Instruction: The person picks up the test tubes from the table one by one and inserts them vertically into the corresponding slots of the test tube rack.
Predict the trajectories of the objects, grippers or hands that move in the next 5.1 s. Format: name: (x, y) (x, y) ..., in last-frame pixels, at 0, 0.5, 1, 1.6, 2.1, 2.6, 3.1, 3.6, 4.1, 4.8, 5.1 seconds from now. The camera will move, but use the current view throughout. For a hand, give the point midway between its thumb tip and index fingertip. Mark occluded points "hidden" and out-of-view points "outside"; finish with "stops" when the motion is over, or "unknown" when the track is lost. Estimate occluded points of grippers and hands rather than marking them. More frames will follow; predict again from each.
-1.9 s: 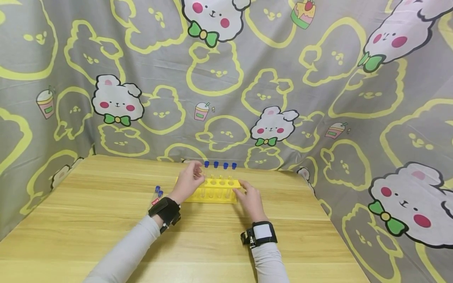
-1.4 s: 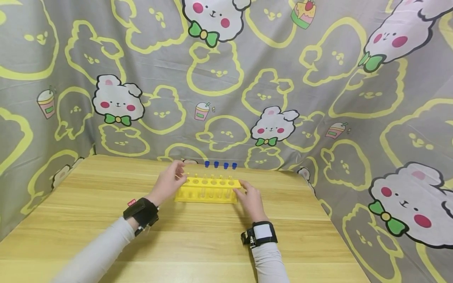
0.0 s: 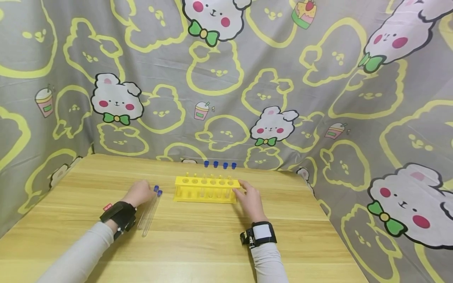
clear test tube with blue cap: (148, 209) (148, 209) (147, 200) (150, 185) (159, 172) (171, 169) (185, 168) (192, 175) (194, 178) stops
left hand: (154, 195) (155, 197) (157, 188) (157, 172) (167, 160) (180, 155) (192, 155) (197, 164) (199, 169) stops

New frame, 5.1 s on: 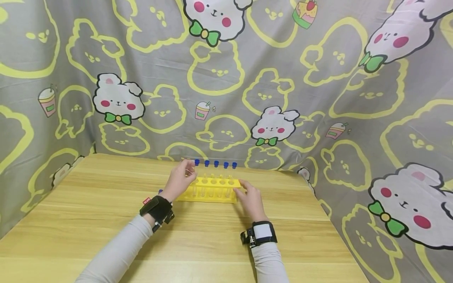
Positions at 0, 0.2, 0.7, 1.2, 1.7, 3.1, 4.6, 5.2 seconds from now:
clear test tube with blue cap: (153, 209) (153, 209) (153, 209) (153, 209) (153, 209) (154, 194) (167, 169) (177, 174)
left hand: (200, 170) (200, 170) (187, 171) (167, 184) (161, 198) (162, 180) (180, 155) (189, 163)

